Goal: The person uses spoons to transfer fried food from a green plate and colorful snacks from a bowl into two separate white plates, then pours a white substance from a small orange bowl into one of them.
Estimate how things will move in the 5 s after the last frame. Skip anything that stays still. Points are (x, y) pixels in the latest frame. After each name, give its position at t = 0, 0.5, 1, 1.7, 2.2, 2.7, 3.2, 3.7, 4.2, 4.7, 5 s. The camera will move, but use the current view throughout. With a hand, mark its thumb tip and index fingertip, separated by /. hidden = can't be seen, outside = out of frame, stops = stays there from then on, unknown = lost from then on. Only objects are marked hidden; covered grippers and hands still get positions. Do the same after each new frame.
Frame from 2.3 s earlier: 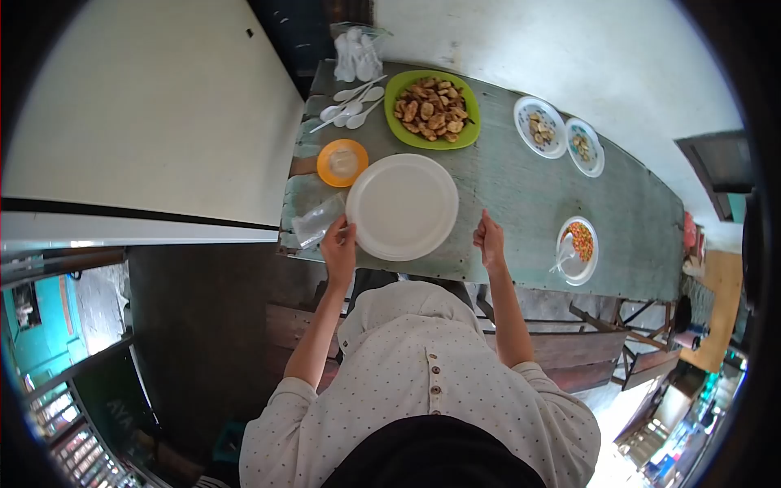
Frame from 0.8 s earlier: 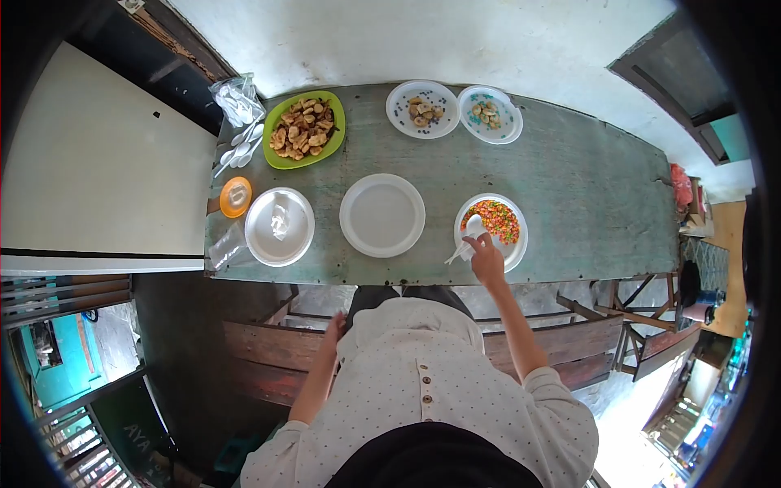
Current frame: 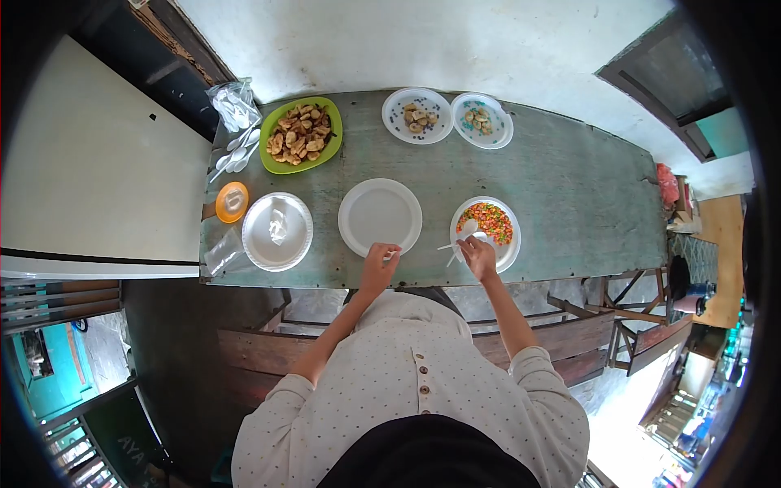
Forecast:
white plastic spoon: (463, 239) (481, 234) (421, 234) (270, 186) (265, 134) (261, 137) (266, 140) (269, 146) (264, 152) (285, 187) (287, 189)
white plastic spoon: (456, 245) (485, 233) (426, 239) (347, 174) (317, 101) (317, 108) (325, 111) (327, 115) (338, 121) (399, 211) (396, 213)
small fried food piece: hidden hidden hidden hidden hidden hidden hidden hidden (329, 124) (386, 211) (374, 219)
left hand: (397, 254)/(398, 250) (453, 262)/(448, 241) (428, 244)/(423, 228) (258, 186)/(268, 190) (268, 135)/(274, 139) (257, 135)/(267, 143) (257, 141)/(270, 147) (260, 146)/(274, 153) (256, 151)/(269, 159) (277, 183)/(289, 194) (278, 185)/(290, 196)
right hand: (464, 247)/(460, 242) (479, 241)/(477, 233) (430, 239)/(424, 227) (356, 164)/(362, 169) (327, 99)/(328, 100) (331, 104)/(330, 107) (342, 107)/(341, 110) (346, 105)/(343, 110) (363, 116)/(359, 119) (426, 208)/(421, 210) (419, 212)/(415, 212)

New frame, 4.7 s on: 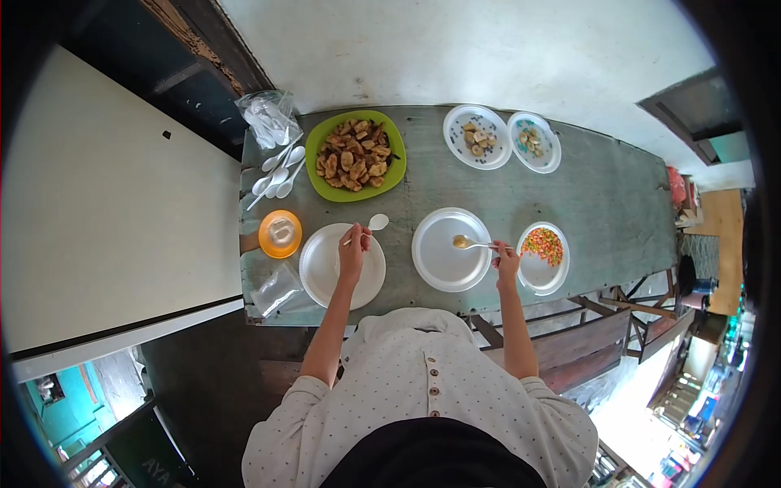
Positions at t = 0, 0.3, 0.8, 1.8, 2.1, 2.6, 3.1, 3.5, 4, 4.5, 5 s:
white plastic spoon: (369, 228) (372, 231) (365, 234) (337, 194) (337, 189) (332, 190) (330, 194) (328, 198) (333, 204) (386, 241) (435, 267)
white plastic spoon: (475, 244) (476, 248) (462, 248) (378, 117) (376, 121) (373, 122) (382, 125) (384, 133) (391, 145) (456, 216) (480, 255)
fried food piece: hidden hidden hidden hidden hidden hidden (367, 132) (369, 141) (374, 148) (439, 215) (460, 253)
left hand: (356, 223)/(370, 235) (359, 226)/(373, 237) (353, 228)/(366, 239) (328, 192)/(341, 202) (327, 187)/(341, 196) (323, 189)/(335, 199) (321, 193)/(335, 202) (318, 197)/(333, 205) (323, 203)/(338, 212) (377, 235)/(389, 249) (433, 261)/(437, 273)
right hand: (502, 241)/(494, 241) (498, 246)/(492, 245) (483, 241)/(478, 242) (389, 117)/(383, 113) (393, 120)/(389, 121) (395, 119)/(391, 120) (402, 116)/(399, 119) (403, 120)/(398, 124) (412, 133)/(407, 137) (485, 211)/(477, 212) (502, 252)/(499, 252)

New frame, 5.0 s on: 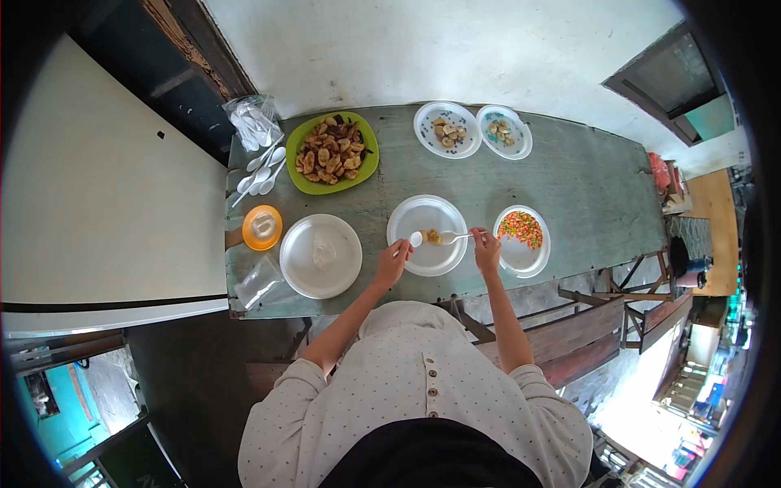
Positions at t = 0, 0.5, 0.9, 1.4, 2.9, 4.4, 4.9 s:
white plastic spoon: (408, 246) (396, 238) (337, 226) (332, 210) (343, 237) stops
white plastic spoon: (454, 235) (458, 217) (382, 141) (353, 140) (353, 146) (350, 151) (363, 149)
left hand: (406, 241)/(411, 253) (392, 236)/(399, 247) (331, 226)/(343, 234) (326, 209)/(338, 217) (337, 236)/(349, 243) (328, 238)/(340, 245) (331, 236)/(344, 244)
right hand: (475, 230)/(473, 232) (472, 213)/(471, 213) (400, 140)/(395, 138) (372, 137)/(369, 138) (364, 140)/(364, 139) (368, 150)/(363, 148) (386, 151)/(380, 149)

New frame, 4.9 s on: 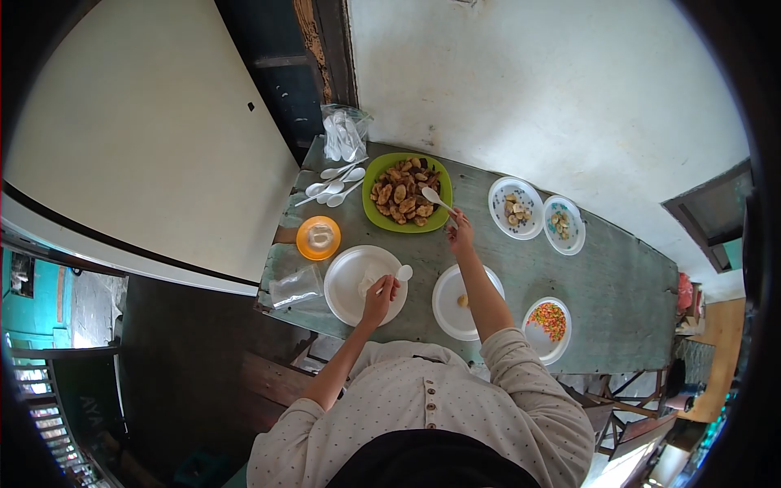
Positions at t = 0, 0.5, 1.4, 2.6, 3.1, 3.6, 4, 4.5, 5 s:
white plastic spoon: (395, 281) (391, 278) (421, 282) (434, 291) (406, 259) (405, 249) (403, 261) (414, 270) (446, 309)
white plastic spoon: (439, 201) (440, 182) (480, 257) (486, 251) (442, 184) (441, 187) (434, 187) (473, 221) (484, 318)
fried food piece: hidden (422, 177) (466, 249) (469, 292) stops
fried food piece: hidden hidden hidden hidden hidden hidden (420, 183) (457, 210) (468, 310)
left hand: (390, 276)/(399, 287) (386, 274)/(394, 285) (418, 279)/(423, 290) (430, 289)/(435, 301) (401, 256)/(408, 269) (400, 246)/(408, 258) (398, 258)/(405, 270) (410, 267)/(416, 279) (447, 304)/(446, 316)
right hand: (460, 211)/(455, 207) (456, 189)/(453, 184) (506, 262)/(498, 260) (504, 260)/(499, 254) (456, 186)/(452, 184) (463, 189)/(457, 189) (455, 190)/(450, 188) (498, 229)/(490, 226) (506, 319)/(500, 316)

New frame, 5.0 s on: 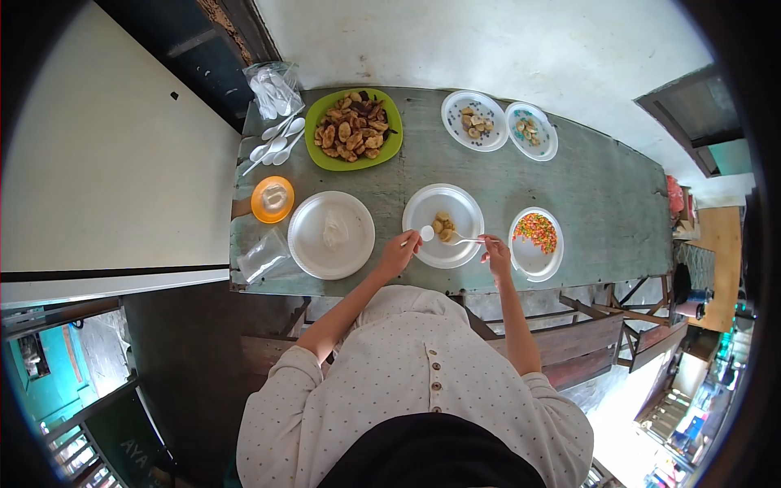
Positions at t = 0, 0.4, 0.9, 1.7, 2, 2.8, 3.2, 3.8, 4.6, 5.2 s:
white plastic spoon: (417, 238) (423, 238) (420, 235) (411, 229) (401, 221) (367, 178) (363, 179) (375, 210) (365, 201) (370, 206)
white plastic spoon: (464, 240) (470, 235) (481, 221) (454, 209) (437, 156) (372, 96) (379, 92) (374, 98) (374, 100) (419, 122)
fried food piece: hidden hidden hidden hidden hidden hidden hidden hidden (359, 100) (400, 118)
left hand: (416, 233)/(420, 246) (423, 233)/(425, 245) (421, 231)/(422, 242) (410, 228)/(412, 239) (400, 219)/(405, 232) (362, 176)/(373, 187) (359, 177)/(369, 189) (370, 208)/(380, 219) (362, 198)/(370, 210) (367, 203)/(375, 215)
right hand: (487, 237)/(480, 236) (486, 231)/(481, 230) (496, 220)/(492, 219) (472, 211)/(466, 207) (457, 163)/(452, 159) (393, 90)/(388, 93) (406, 91)/(399, 92) (391, 96)/(386, 95) (392, 97)/(387, 97) (450, 125)/(440, 125)

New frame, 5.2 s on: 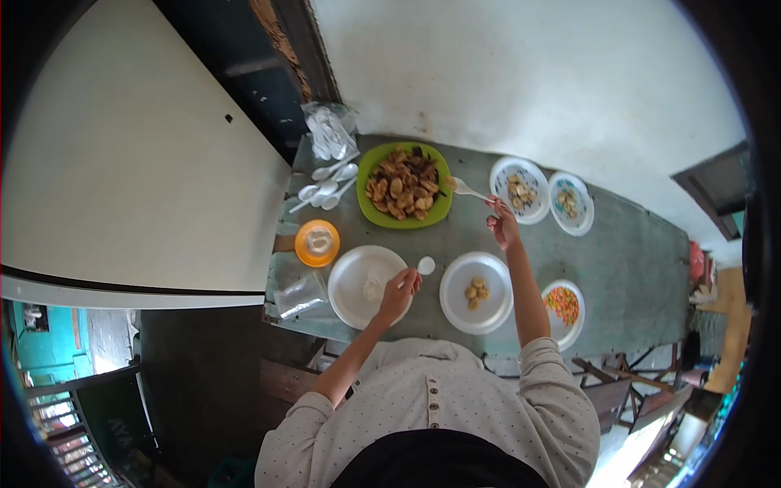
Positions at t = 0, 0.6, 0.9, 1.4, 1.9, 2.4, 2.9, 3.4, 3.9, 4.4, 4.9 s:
white plastic spoon: (416, 273) (438, 307) (438, 312) (432, 308) (423, 298) (404, 266) (403, 256) (399, 259) (451, 297) (465, 295) (463, 291)
white plastic spoon: (470, 192) (501, 303) (498, 306) (499, 305) (479, 237) (427, 151) (415, 151) (429, 160) (497, 278) (497, 299) (503, 299)
fried food piece: (451, 183) (489, 292) (484, 295) (481, 295) (481, 295) hidden hidden hidden hidden hidden hidden
fried food piece: hidden hidden hidden hidden hidden hidden (398, 155) (409, 157) (479, 269) (482, 293) (484, 300)
left hand: (413, 271)/(419, 282) (435, 304)/(438, 315) (436, 309)/(438, 319) (430, 307)/(434, 316) (419, 296)/(424, 307) (399, 264)/(408, 274) (399, 256)/(407, 266) (395, 259)/(403, 268) (450, 295)/(451, 306) (466, 295)/(463, 302) (465, 292)/(463, 299)
right hand: (499, 200)/(489, 197) (523, 314)/(517, 309) (514, 316)/(509, 310) (509, 316)/(508, 308) (500, 251)/(493, 244) (445, 152)/(439, 149) (437, 143)/(432, 145) (456, 154)/(448, 156) (522, 282)/(514, 280) (515, 304)/(510, 301) (517, 307)/(514, 300)

